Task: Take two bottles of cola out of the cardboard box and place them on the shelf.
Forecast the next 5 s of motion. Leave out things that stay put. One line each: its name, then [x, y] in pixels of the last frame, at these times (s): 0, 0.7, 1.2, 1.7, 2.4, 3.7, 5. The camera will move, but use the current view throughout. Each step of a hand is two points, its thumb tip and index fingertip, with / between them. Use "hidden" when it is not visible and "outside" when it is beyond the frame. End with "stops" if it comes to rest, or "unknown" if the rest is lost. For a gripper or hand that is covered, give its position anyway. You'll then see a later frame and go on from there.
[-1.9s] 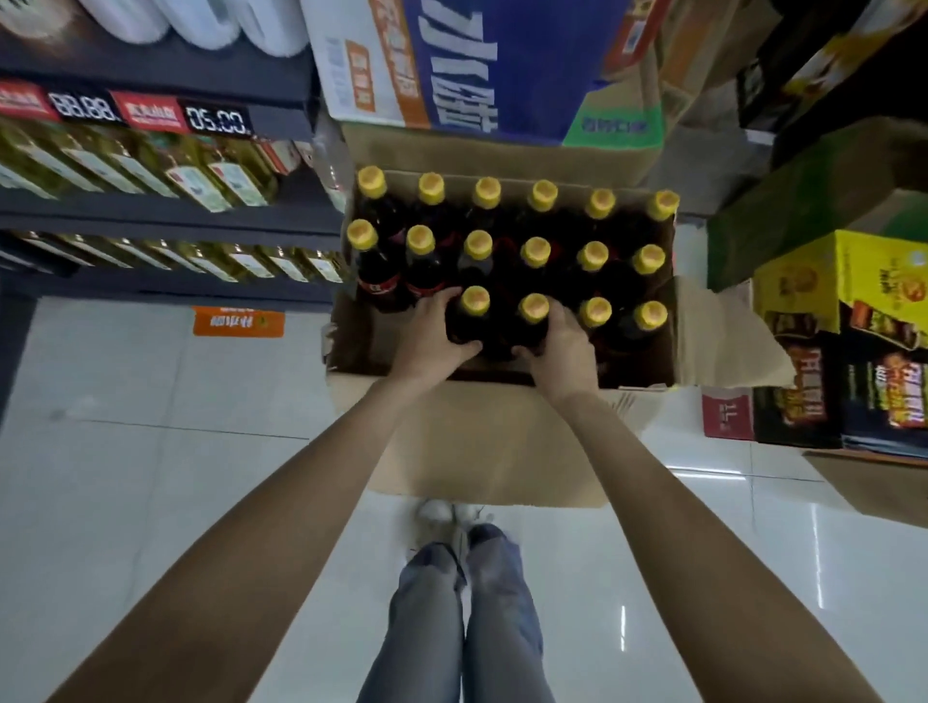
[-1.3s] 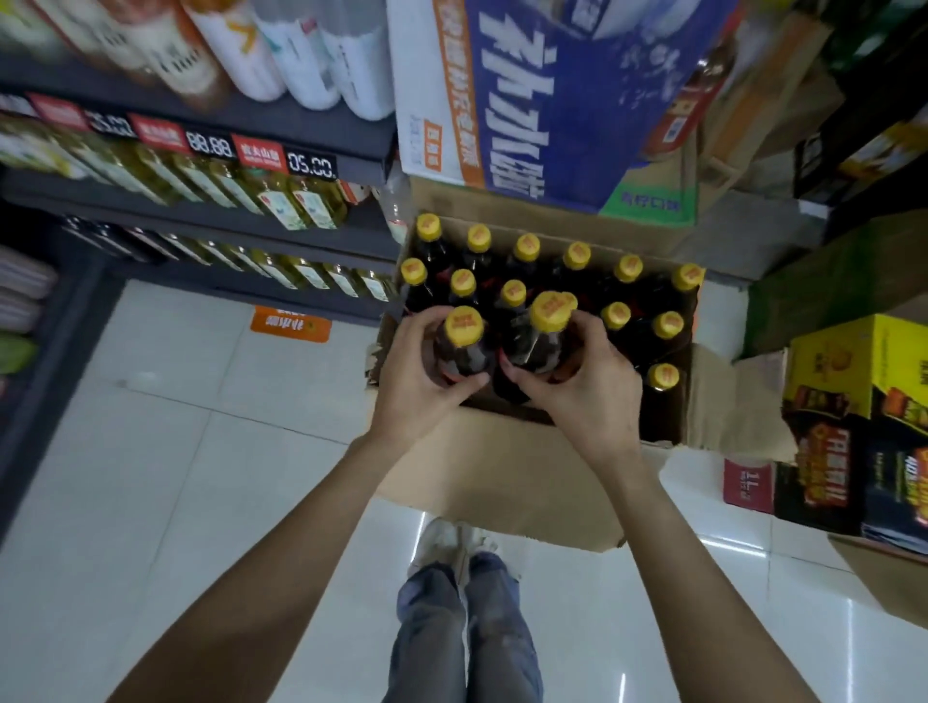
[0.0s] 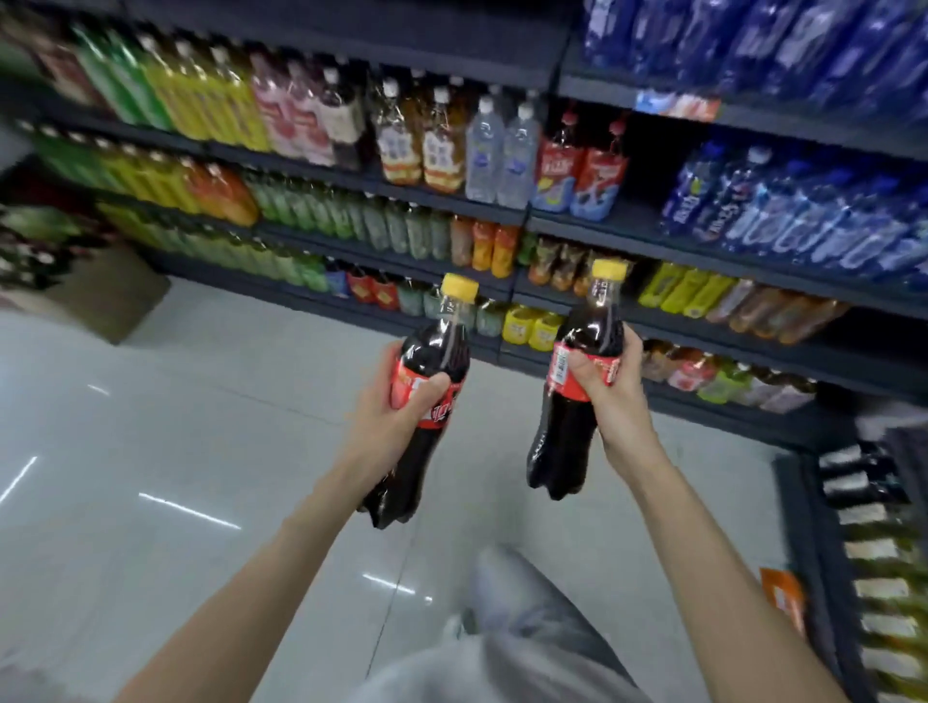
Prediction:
cola bottle with yellow cap: [423, 400] outside outside outside outside outside hidden
cola bottle with yellow cap: [579, 381] outside outside outside outside outside hidden
left hand: [447, 378]/[435, 349] outside outside outside outside outside [831, 601]/[839, 609]
right hand: [569, 352]/[598, 321] outside outside outside outside outside [795, 677]/[801, 676]

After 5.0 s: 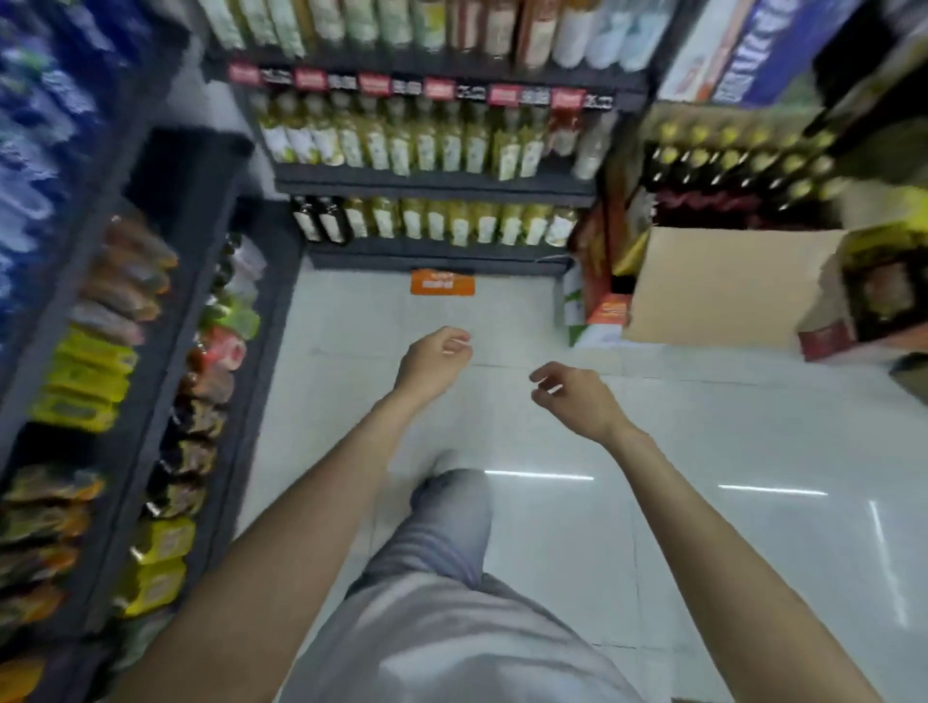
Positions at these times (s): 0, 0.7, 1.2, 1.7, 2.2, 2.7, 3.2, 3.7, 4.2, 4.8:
cola bottle with yellow cap: [780, 206] [780, 206] [771, 214] [759, 211] [758, 208] [824, 124] [752, 381] outside hidden hidden
cola bottle with yellow cap: [815, 209] [815, 209] [804, 216] [785, 220] [781, 216] [859, 120] [690, 284] outside hidden hidden
left hand: [468, 350]/[471, 340] [739, 186]/[738, 181] [771, 233]/[751, 207] [767, 226]/[741, 206] [764, 225]/[740, 205] [832, 141]/[771, 141] [720, 372]/[660, 394] outside unknown
right hand: [533, 391]/[528, 380] [812, 205]/[809, 202] [816, 220]/[817, 201] [788, 230]/[790, 203] [781, 229]/[782, 202] [843, 145]/[835, 108] [667, 299]/[633, 280] outside unknown

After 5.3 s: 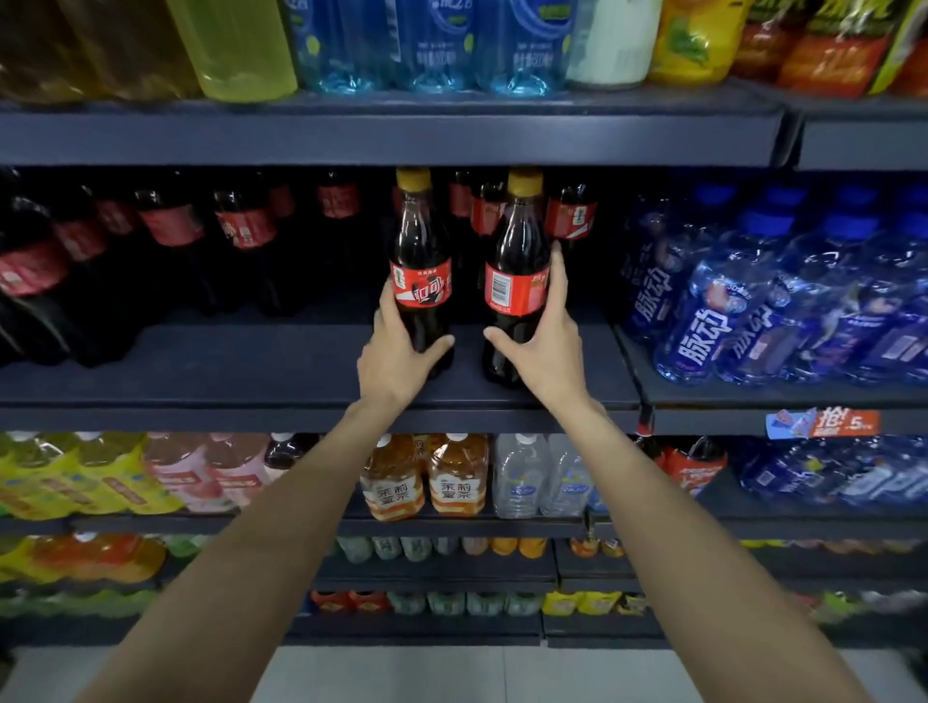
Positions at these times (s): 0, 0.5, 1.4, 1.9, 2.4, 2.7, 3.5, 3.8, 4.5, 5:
cola bottle with yellow cap: [422, 275] [436, 224] [447, 231] [433, 221] stops
cola bottle with yellow cap: [516, 281] [529, 240] stops
left hand: [453, 334]/[393, 274] [456, 275]/[405, 229] [488, 303]/[450, 269] [701, 484]/[700, 468] outside unknown
right hand: [485, 330]/[556, 246] [497, 276]/[561, 232] [524, 290]/[569, 242] [772, 548]/[771, 556] outside unknown

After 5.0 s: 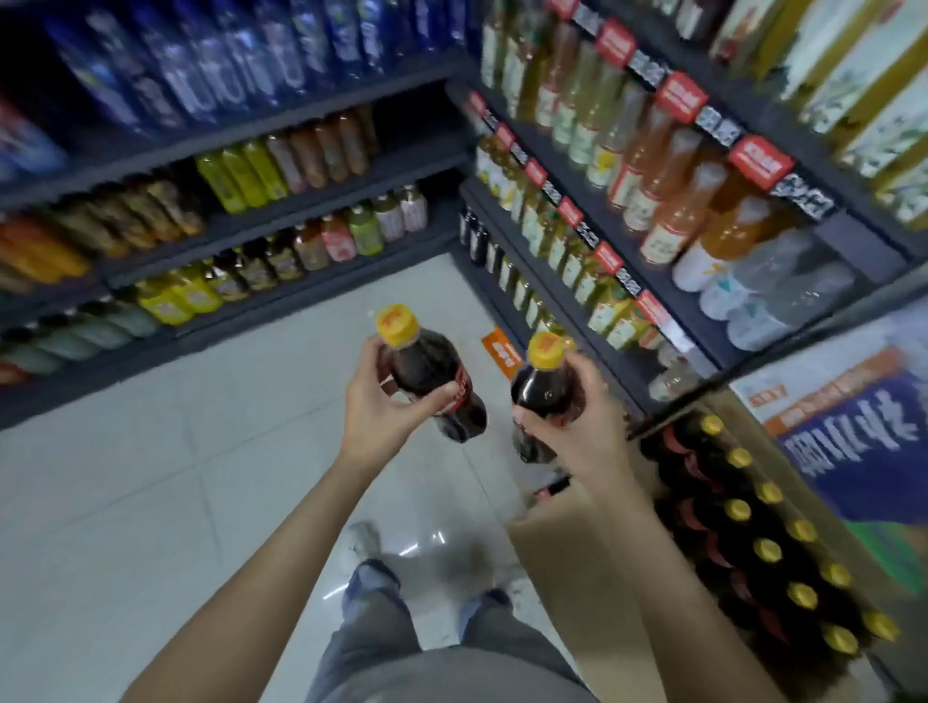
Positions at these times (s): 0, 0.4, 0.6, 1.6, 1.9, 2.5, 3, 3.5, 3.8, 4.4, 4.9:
cola bottle with yellow cap: [432, 374] outside outside outside outside outside outside outside stops
cola bottle with yellow cap: [542, 399] [95, 343] outside outside outside outside outside outside stops
left hand: [454, 390]/[417, 344] outside outside outside outside outside outside outside outside [190, 349]/[212, 348] [521, 442]/[541, 442]
right hand: [516, 415]/[546, 357] [106, 365]/[99, 300] outside outside outside outside outside outside outside [199, 419]/[227, 412] [549, 535]/[559, 524]

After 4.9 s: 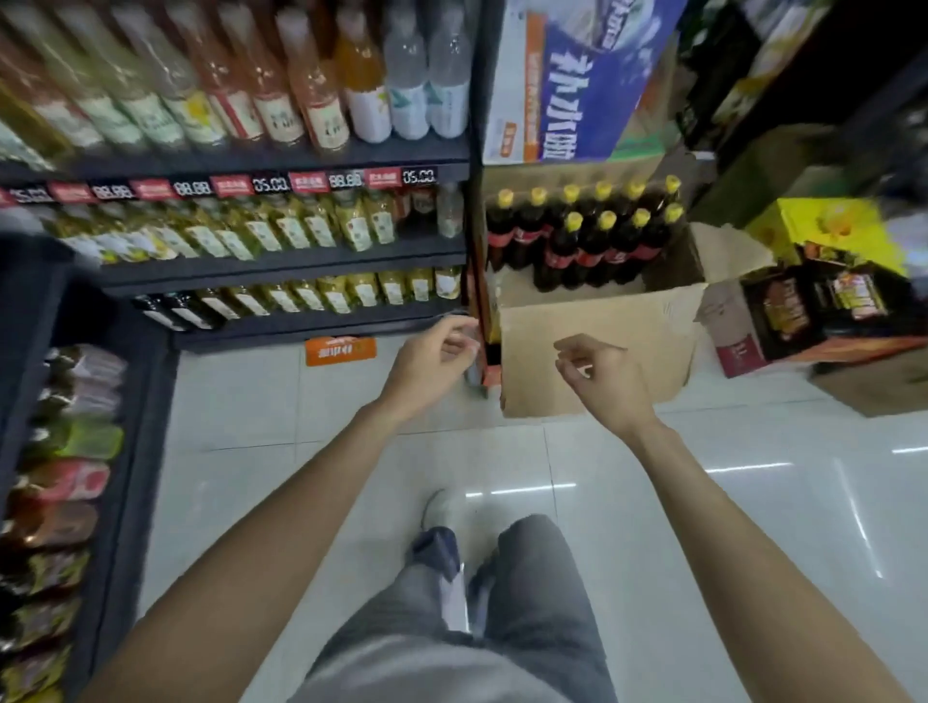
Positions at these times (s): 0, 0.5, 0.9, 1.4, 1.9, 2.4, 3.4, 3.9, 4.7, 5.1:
cola bottle with yellow cap: [560, 251] [560, 251] [559, 245] [569, 227] [456, 476] outside hidden hidden hidden hidden
cola bottle with yellow cap: [593, 248] [593, 248] [593, 246] [642, 205] [526, 351] outside hidden hidden hidden hidden
left hand: [473, 345]/[481, 327] [568, 260]/[549, 246] [575, 255]/[547, 234] [597, 228]/[545, 217] [493, 450]/[405, 462] outside unknown
right hand: [562, 361]/[555, 350] [606, 251]/[613, 222] [584, 257]/[599, 227] [626, 223]/[641, 186] [520, 385]/[495, 308] outside unknown

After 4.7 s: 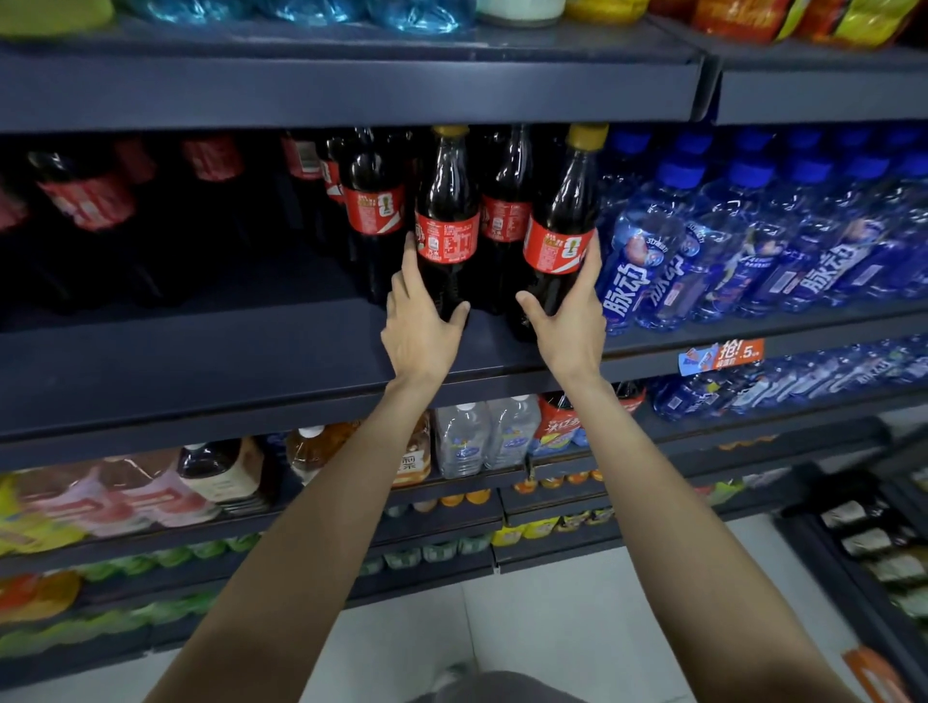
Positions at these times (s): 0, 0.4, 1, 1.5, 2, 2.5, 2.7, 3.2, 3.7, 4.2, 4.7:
cola bottle with yellow cap: [558, 238] [557, 238] [594, 219] stops
left hand: [464, 301]/[403, 237] [461, 297]/[405, 237] [491, 330]/[481, 293] outside outside unknown
right hand: [522, 294]/[597, 233] [519, 296]/[591, 237] [580, 333]/[607, 282] outside outside unknown

